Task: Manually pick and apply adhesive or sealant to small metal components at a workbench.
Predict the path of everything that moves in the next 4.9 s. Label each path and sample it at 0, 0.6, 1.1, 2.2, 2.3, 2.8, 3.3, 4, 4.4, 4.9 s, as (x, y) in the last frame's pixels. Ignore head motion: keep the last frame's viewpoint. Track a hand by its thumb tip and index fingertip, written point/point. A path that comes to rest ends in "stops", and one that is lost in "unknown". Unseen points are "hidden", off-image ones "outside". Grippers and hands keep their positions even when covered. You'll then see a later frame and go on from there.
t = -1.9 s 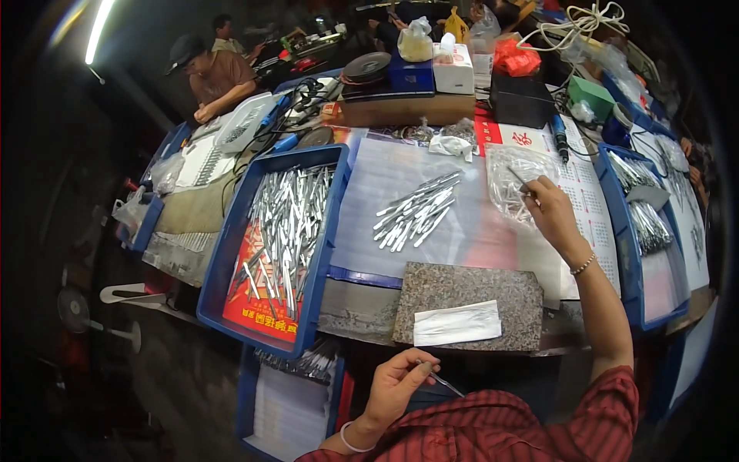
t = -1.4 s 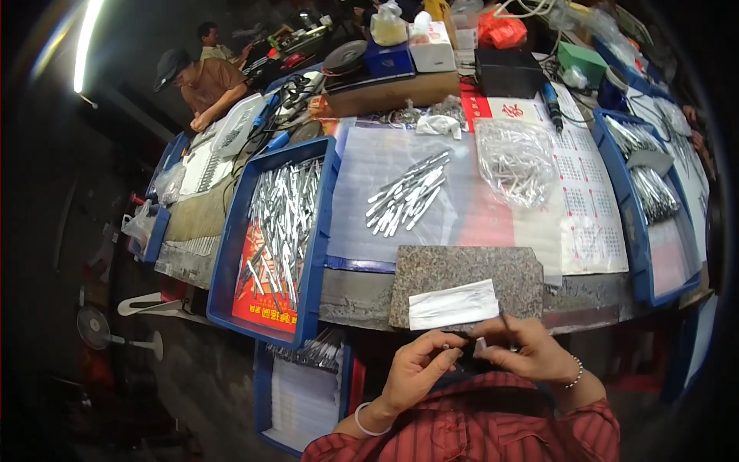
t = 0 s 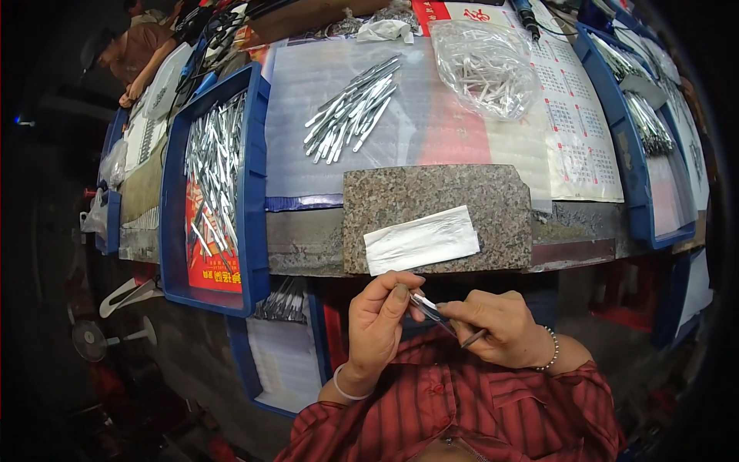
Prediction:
small hammer with thin dark handle: (476, 336) (470, 360) (502, 286) (532, 300) (491, 313) (423, 307) (433, 291) (529, 258) (504, 268) (490, 278)
slim silver metal piece: (433, 314) (430, 314) (438, 273) (430, 258) (425, 259) (391, 261) (395, 266) (412, 265) (420, 299) (417, 303)
left hand: (401, 289)/(417, 277) (414, 302)/(423, 295) (412, 281)/(411, 272) (407, 273)/(409, 261) (404, 275)/(406, 261) (386, 280)/(383, 265) (385, 278)/(382, 266) (376, 277)/(373, 273) (386, 308)/(383, 306) (386, 313)/(381, 310)
right hand: (460, 330)/(442, 308) (456, 331)/(446, 318) (466, 284)/(465, 259) (496, 273)/(486, 257) (444, 292)/(442, 271) (388, 305)/(400, 270) (390, 292)/(396, 263) (517, 251)/(494, 231) (460, 294)/(452, 282) (453, 297)/(448, 287)

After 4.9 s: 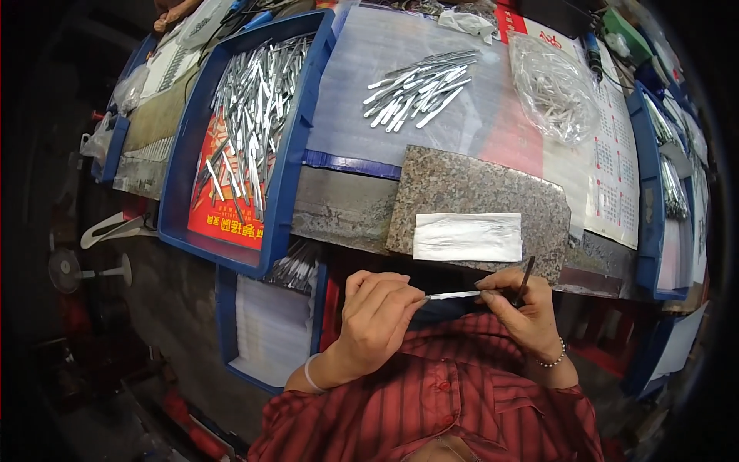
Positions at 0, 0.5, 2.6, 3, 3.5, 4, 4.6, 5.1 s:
small hammer with thin dark handle: (523, 285) (529, 282) (455, 325) (506, 326) (574, 266) (519, 288) (538, 95) (556, 293)
slim silver metal piece: (450, 296) (402, 300) hidden hidden hidden hidden hidden hidden
slim silver metal piece: hidden hidden hidden (435, 112) (502, 286) (479, 325) (442, 318) (465, 299)
left hand: (416, 300)/(415, 296) (361, 308)/(357, 305) (423, 65)/(417, 61) (429, 124)/(429, 114) (453, 296)/(460, 287) (459, 330)/(470, 314) (426, 307)/(436, 298) (454, 287)/(463, 260)
right hand: (484, 297)/(481, 285) (497, 290)/(486, 282) (456, 336)/(456, 324) (489, 330)/(482, 319) (528, 287)/(525, 270) (507, 310)/(501, 311) (551, 112)/(552, 108) (532, 302)/(524, 286)

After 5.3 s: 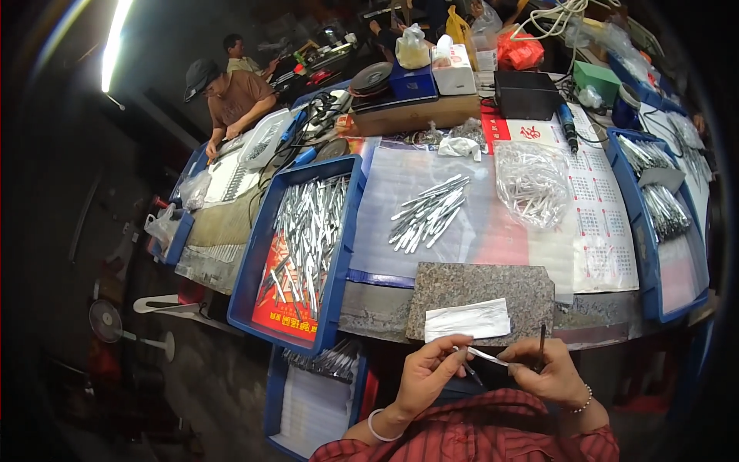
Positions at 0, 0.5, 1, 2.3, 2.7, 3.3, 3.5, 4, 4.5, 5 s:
small hammer with thin dark handle: (540, 350) (536, 362) (520, 392) (488, 427) (506, 413) (522, 395) (528, 398) (548, 337) (531, 336) (537, 335)
slim silver metal piece: (469, 368) (472, 377) (470, 371) (470, 374) (470, 375) (468, 371) (474, 378) (473, 336) stops
thin white insert strip: (487, 357) (483, 367) (470, 365) (470, 373) (470, 375) (468, 370) (474, 378) hidden hidden hidden
left hand: (461, 357)/(468, 338) (455, 356)/(467, 349) (453, 356)/(467, 350) (456, 367)/(467, 362) (458, 365)/(467, 360) (454, 361)/(463, 356) (464, 371)/(471, 365) (454, 345)/(453, 336) stops
right hand: (511, 369)/(504, 359) (502, 377)/(495, 366) (493, 384)/(484, 366) (490, 398)/(481, 382) (484, 401)/(479, 381) (486, 391)/(481, 374) (489, 391)/(483, 377) (517, 339)/(511, 324) (532, 348)/(536, 335) (505, 331)/(503, 320)

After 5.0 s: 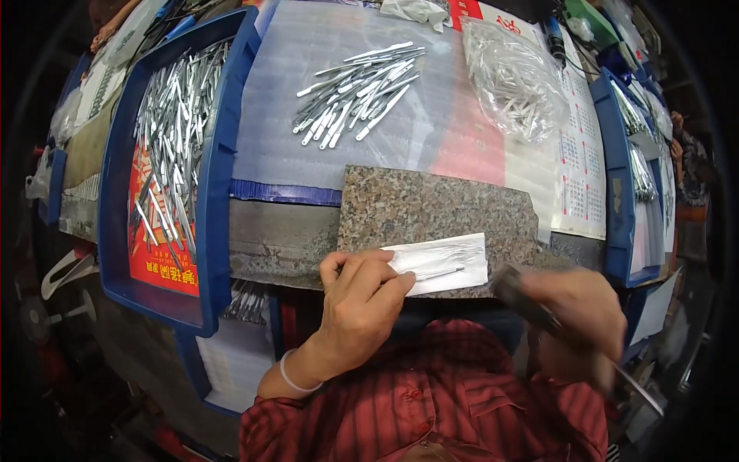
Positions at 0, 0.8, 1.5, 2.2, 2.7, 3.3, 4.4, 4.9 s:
small hammer with thin dark handle: (572, 338) (490, 303) (499, 338) (501, 292) (522, 292) (490, 313) (451, 314) (433, 314)
slim silver metal piece: (432, 275) (413, 283) (393, 284) (410, 279) (437, 333) (420, 343) (388, 351) (255, 320)
left hand: (398, 290)/(408, 281) (391, 295)/(398, 282) (369, 293)/(373, 278) (368, 285)/(370, 280) (380, 336)/(383, 339) (384, 349)/(385, 348) (351, 356)/(347, 357) (247, 344)/(245, 344)
right hand: (516, 316)/(518, 301) (429, 299)/(439, 284) (409, 335)/(423, 301) (464, 281)/(465, 276) (497, 306)/(475, 300) (454, 338)/(447, 332) (422, 334)/(415, 331) (408, 330)/(405, 322)

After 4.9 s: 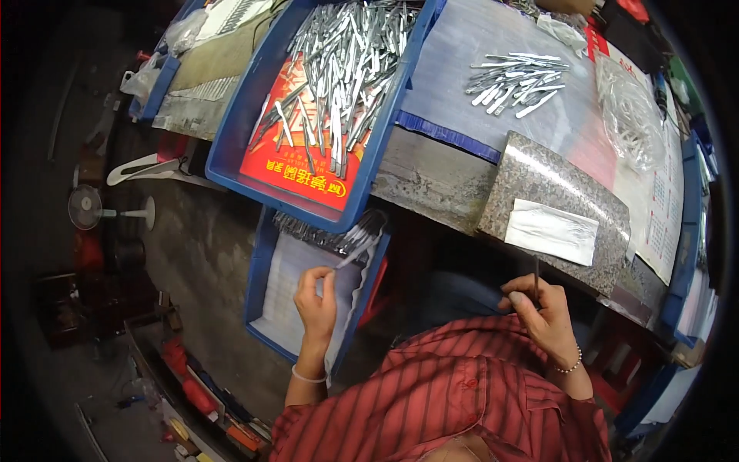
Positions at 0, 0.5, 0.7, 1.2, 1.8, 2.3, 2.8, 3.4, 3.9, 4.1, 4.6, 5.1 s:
small hammer with thin dark handle: (536, 286) (528, 296) (513, 302) (534, 316) (506, 314) (620, 281) (568, 311) (642, 142) (618, 108) (649, 107) (639, 244) (601, 296)
slim silver metal piece: hidden hidden hidden hidden hidden (581, 277) (567, 312) (533, 308) (522, 314) (530, 320) (539, 314) (540, 314)
thin white insert strip: hidden hidden hidden hidden hidden hidden hidden hidden hidden hidden (608, 260) (551, 294)
left hand: (335, 275)/(333, 274) (339, 257)/(339, 250) (417, 248)/(423, 238) (507, 54)/(500, 50) (503, 63)/(489, 60) (562, 279)/(564, 272) (564, 317)/(572, 307) (526, 289)/(534, 280) (519, 293)/(526, 286) (528, 302)/(534, 297) (538, 293)/(543, 288) (532, 282)/(539, 275)
right hand: (512, 294)/(508, 290) (509, 308)/(509, 299) (503, 317)/(503, 304) (526, 330)/(527, 319) (506, 330)/(507, 319) (586, 288)/(584, 269) (559, 326)/(545, 341) (639, 166)/(637, 158) (625, 127)/(625, 124) (639, 123)/(640, 119) (609, 267)/(608, 219) (566, 307)/(567, 299)

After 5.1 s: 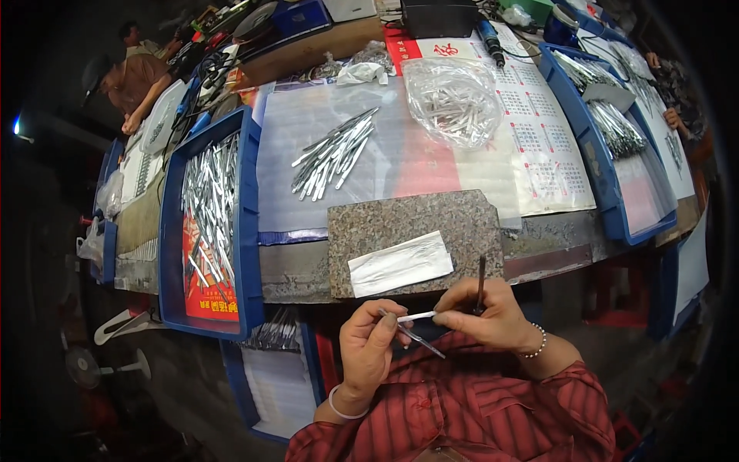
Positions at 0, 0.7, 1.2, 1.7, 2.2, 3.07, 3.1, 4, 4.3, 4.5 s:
small hammer with thin dark handle: (480, 289) (459, 356) (427, 365) (447, 368) (501, 290) (435, 279) (434, 276) (441, 266) (470, 263) (512, 262)
slim silver metal piece: (416, 337) (408, 327) (398, 325) (418, 325) (406, 274) (388, 280) (386, 281) (383, 280) (394, 281) (397, 276)
thin white insert strip: (417, 316) (406, 320) (396, 320) (418, 325) hidden hidden hidden hidden hidden hidden
left hand: (389, 316)/(399, 307) (384, 313)/(401, 307) (376, 312)/(397, 309) (403, 329)/(404, 320) (381, 286)/(379, 278) (375, 293)/(377, 280) (372, 292)/(372, 281) (365, 290)/(363, 281) (360, 287)/(357, 282) (359, 286)/(356, 280)
right hand: (440, 319)/(440, 311) (437, 339)/(420, 324) (427, 347)/(414, 331) (444, 336)/(436, 323) (484, 299)/(461, 266) (388, 285)/(398, 272) (386, 285)/(396, 271) (398, 275)/(396, 260) (434, 267)/(434, 258) (481, 259)/(461, 253)

